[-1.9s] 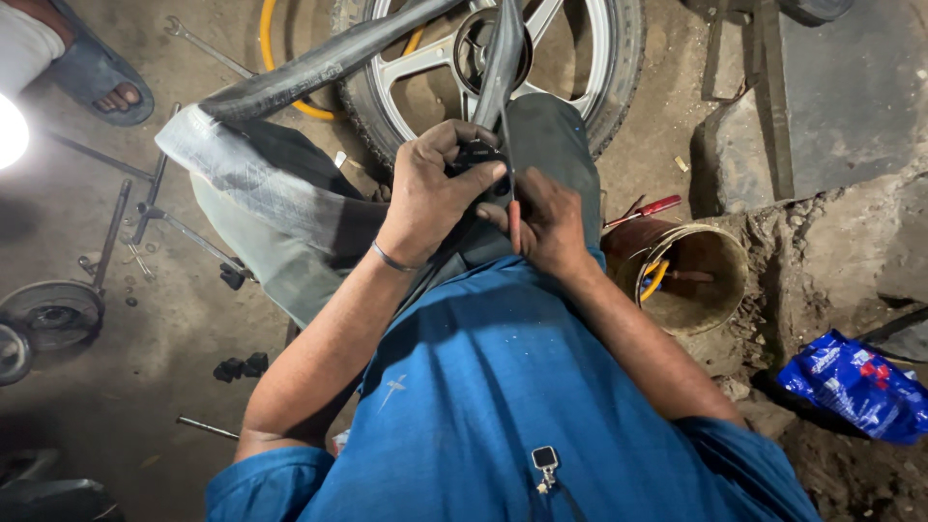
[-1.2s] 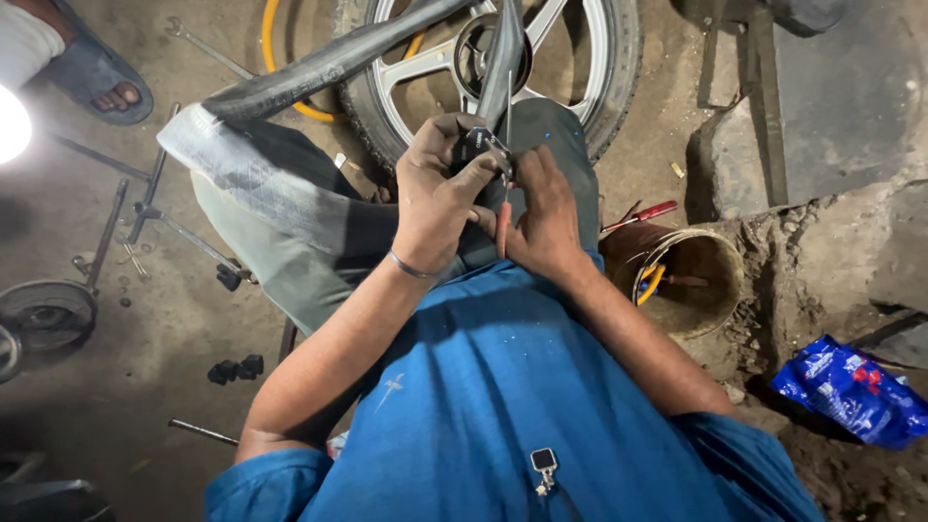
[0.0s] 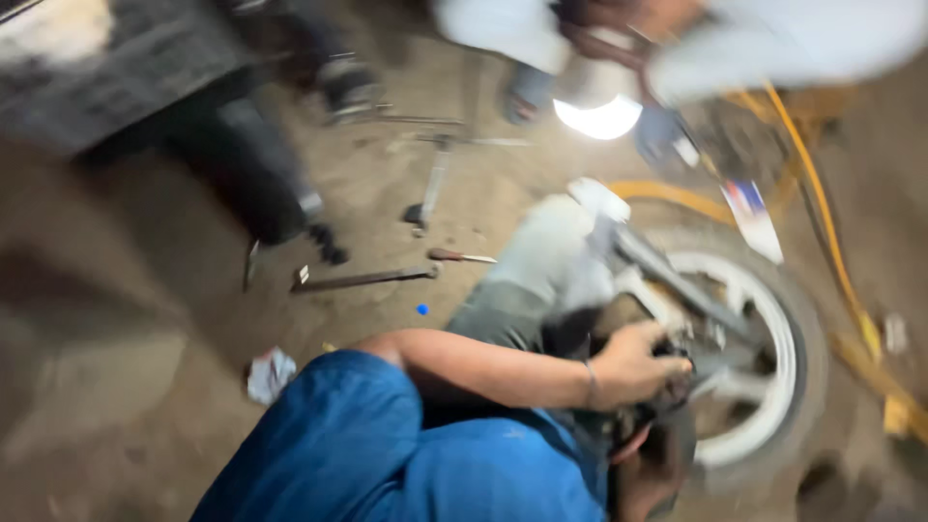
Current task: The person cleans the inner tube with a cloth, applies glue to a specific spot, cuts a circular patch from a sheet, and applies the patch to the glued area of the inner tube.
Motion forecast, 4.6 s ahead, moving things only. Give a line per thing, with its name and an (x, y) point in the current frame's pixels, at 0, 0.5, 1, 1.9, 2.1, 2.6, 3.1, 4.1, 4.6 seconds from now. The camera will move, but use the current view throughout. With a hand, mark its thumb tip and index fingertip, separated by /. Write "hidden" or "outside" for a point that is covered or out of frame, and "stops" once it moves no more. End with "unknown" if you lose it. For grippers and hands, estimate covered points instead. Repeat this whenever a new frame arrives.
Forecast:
red-handled scissors: (667, 410) (648, 393) (714, 454) (723, 439) (721, 437) (710, 439) (710, 443) (699, 452) (674, 440)
black and blue tube patch: (671, 355) (657, 319) (720, 393) (718, 398) (719, 403) (713, 403) (709, 404) (715, 408) (694, 417)
left hand: (693, 366)/(688, 351) (669, 322)/(668, 330) (719, 392)/(712, 379) (727, 421)/(719, 422) (725, 424)/(720, 426) (726, 423)/(721, 425) (715, 425)/(702, 422) (718, 426)/(707, 422) (704, 435)/(705, 438)
right hand: (635, 416)/(651, 404) (598, 417)/(632, 399) (659, 450)/(668, 449) (711, 468)/(752, 453) (710, 465)/(753, 448) (697, 466)/(728, 456) (694, 470)/(734, 453) (657, 454)/(704, 446) (659, 449)/(667, 466)

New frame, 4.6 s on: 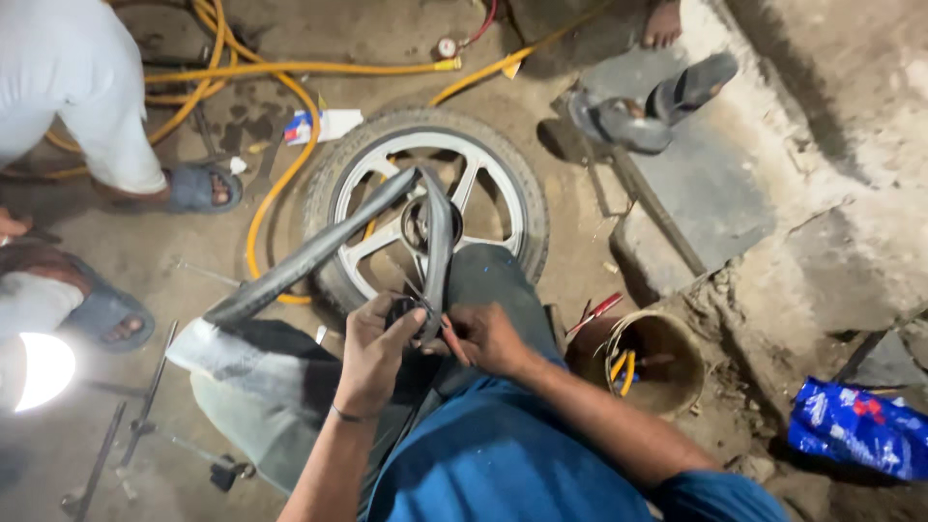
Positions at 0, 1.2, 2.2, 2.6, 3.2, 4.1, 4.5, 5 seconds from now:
red-handled scissors: (439, 318) (475, 286) (464, 296) (451, 298) (446, 299) (479, 287) (455, 299) (448, 294)
black and blue tube patch: (407, 312) (402, 297) (413, 283) (416, 285) (418, 295) (406, 277) stops
left hand: (424, 314)/(428, 313) (408, 297)/(412, 294) (424, 280)/(426, 279) (429, 284)/(428, 290) (423, 297)/(424, 295) (420, 283)/(408, 279) (423, 286)/(424, 287) (423, 286)/(424, 287)
right hand: (439, 335)/(456, 335) (448, 325)/(460, 315) (452, 330)/(473, 299) (450, 327)/(464, 295) (441, 330)/(462, 307) (457, 326)/(472, 315) (449, 333)/(469, 299) (457, 318)/(463, 288)

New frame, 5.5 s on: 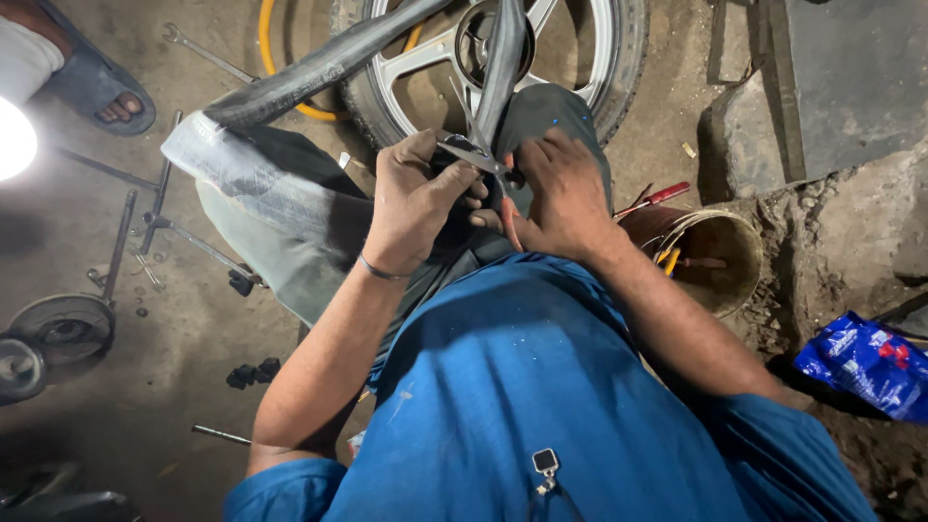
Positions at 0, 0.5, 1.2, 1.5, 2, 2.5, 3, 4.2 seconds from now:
red-handled scissors: (497, 168) (498, 165) (526, 191) (499, 170) (497, 173) (505, 182) (567, 157) (492, 172)
black and blue tube patch: (454, 151) (454, 148) (458, 154) (459, 159) (456, 162) (453, 171) (464, 164) (455, 149)
left hand: (473, 163)/(473, 162) (473, 157)/(468, 164) (474, 152)/(474, 153) (478, 158)/(477, 160) (478, 170)/(482, 169) (478, 180)/(484, 178) (480, 169)/(473, 164) (467, 151)/(468, 161)
right hand: (507, 205)/(524, 176) (504, 191)/(527, 184) (496, 218)/(532, 179) (500, 205)/(519, 167) (482, 216)/(519, 180) (511, 210)/(530, 181) (535, 174)/(551, 175) (493, 203)/(508, 164)

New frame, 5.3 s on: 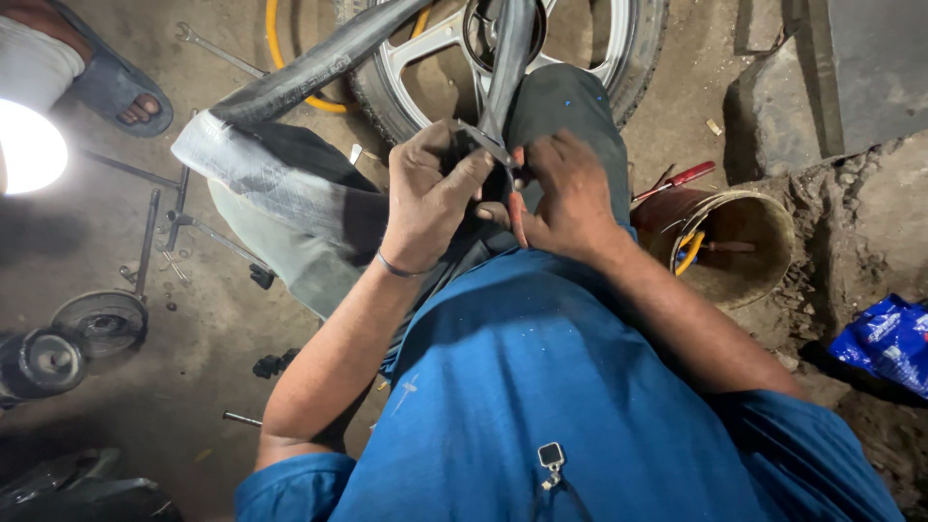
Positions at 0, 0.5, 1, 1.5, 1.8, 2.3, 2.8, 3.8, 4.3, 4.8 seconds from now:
red-handled scissors: (509, 164) (510, 172) (513, 171) (547, 149) (497, 174) (486, 170) (488, 175) (516, 176) (555, 174) (659, 136)
black and blue tube patch: (468, 145) (459, 160) (463, 158) (463, 145) (460, 143) (452, 149) (454, 161) (462, 167) (466, 164) (476, 149)
left hand: (487, 153)/(488, 154) (483, 168)/(486, 164) (490, 169)/(488, 162) (481, 157)/(471, 144) (476, 148)/(477, 147) (476, 152)/(477, 151) (476, 174)/(484, 167) (483, 181)/(487, 178) (484, 173)/(485, 171) (439, 128)/(483, 131)
right hand: (487, 206)/(523, 171) (511, 206)/(536, 173) (527, 190)/(545, 176) (523, 190)/(521, 183) (484, 217)/(514, 172) (484, 207)/(513, 178) (497, 216)/(529, 183) (517, 213)/(532, 184) (556, 159)/(563, 163) (642, 144)/(660, 147)

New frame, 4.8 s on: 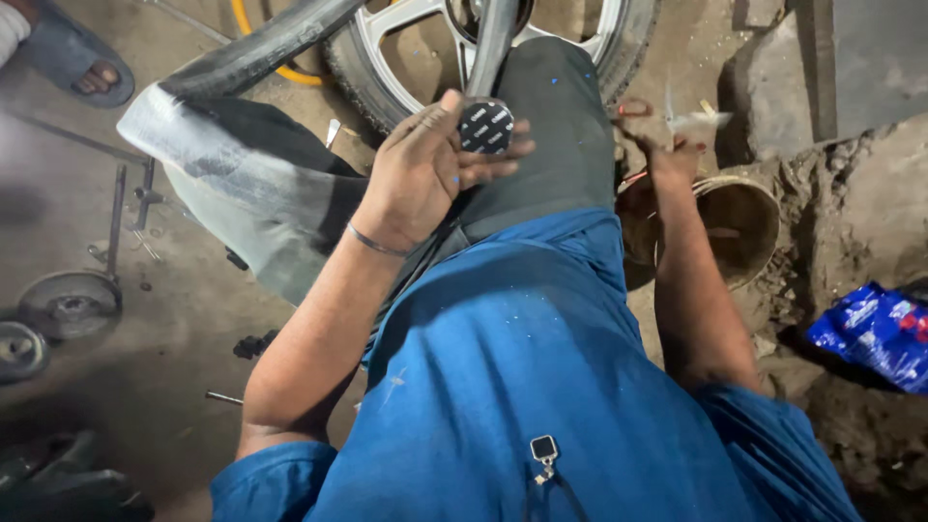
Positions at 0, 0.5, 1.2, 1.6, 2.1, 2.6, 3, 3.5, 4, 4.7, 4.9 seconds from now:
red-handled scissors: (664, 122) (596, 135) stops
black and blue tube patch: (486, 126) (494, 129) (490, 129) (490, 125) (489, 127) (487, 129) (484, 128) (474, 138) (485, 138) (485, 143) (483, 149)
silver foil patch backing: hidden hidden hidden hidden hidden hidden hidden hidden hidden (465, 152) (449, 170)
left hand: (448, 100)/(494, 107) (482, 133)/(499, 103) (481, 150)/(474, 134) (475, 153)/(474, 148) (470, 151)/(472, 151) (469, 155)/(465, 155) (468, 156)/(465, 154) (470, 157)/(468, 153) (484, 159)/(471, 153) (451, 176)/(454, 171) (439, 194)/(446, 183)
right hand: (641, 129)/(658, 132) (579, 116)/(581, 118) (500, 144)/(510, 151) (489, 156)/(500, 135) (484, 158)/(493, 132) (483, 162)/(491, 135) (483, 165)/(488, 139) (485, 163)/(489, 148) (496, 148)/(503, 145) (509, 126)/(500, 138) (507, 124)/(500, 138)

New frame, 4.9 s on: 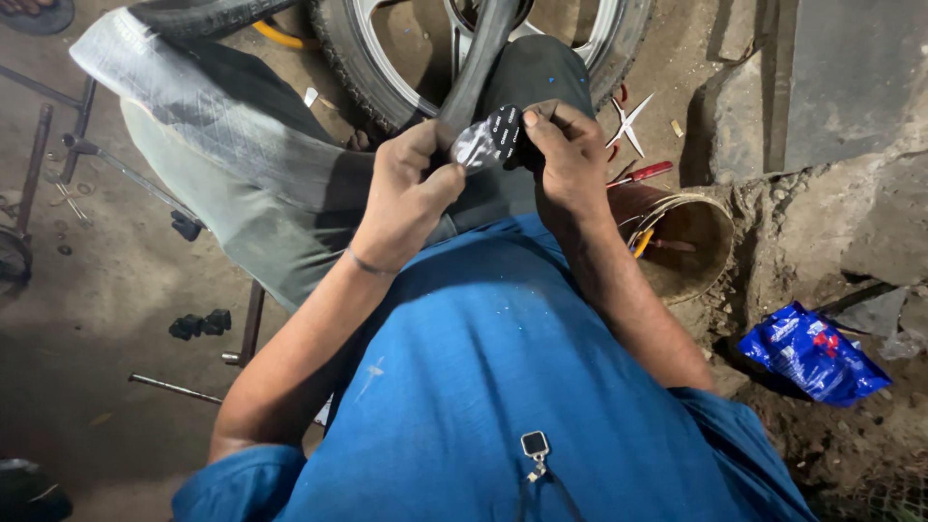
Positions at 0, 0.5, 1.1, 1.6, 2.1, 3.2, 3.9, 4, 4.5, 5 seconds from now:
black and blue tube patch: (503, 132) (518, 103) (484, 108) (473, 174) (484, 194) (447, 165) (477, 121) (479, 123) (478, 135) (476, 134)
silver foil patch backing: (473, 146) (179, 350) hidden hidden hidden hidden hidden hidden hidden hidden
left hand: (458, 170)/(467, 159) (172, 341)/(187, 334) (241, 248)/(233, 225) (455, 168)/(446, 167) (473, 188)/(457, 177) (443, 177)/(431, 167) (481, 143)/(478, 141) (481, 143)/(482, 140) (477, 150)/(476, 150) (477, 149)/(475, 150)
right hand: (533, 110)/(522, 123) (544, 97)/(537, 107) (514, 121)/(509, 116) (497, 174)/(508, 151) (540, 130)/(539, 139) (467, 188)/(462, 175) (502, 146)/(501, 135) (500, 148)/(499, 138) (487, 159)/(492, 147) (487, 157)/(489, 147)

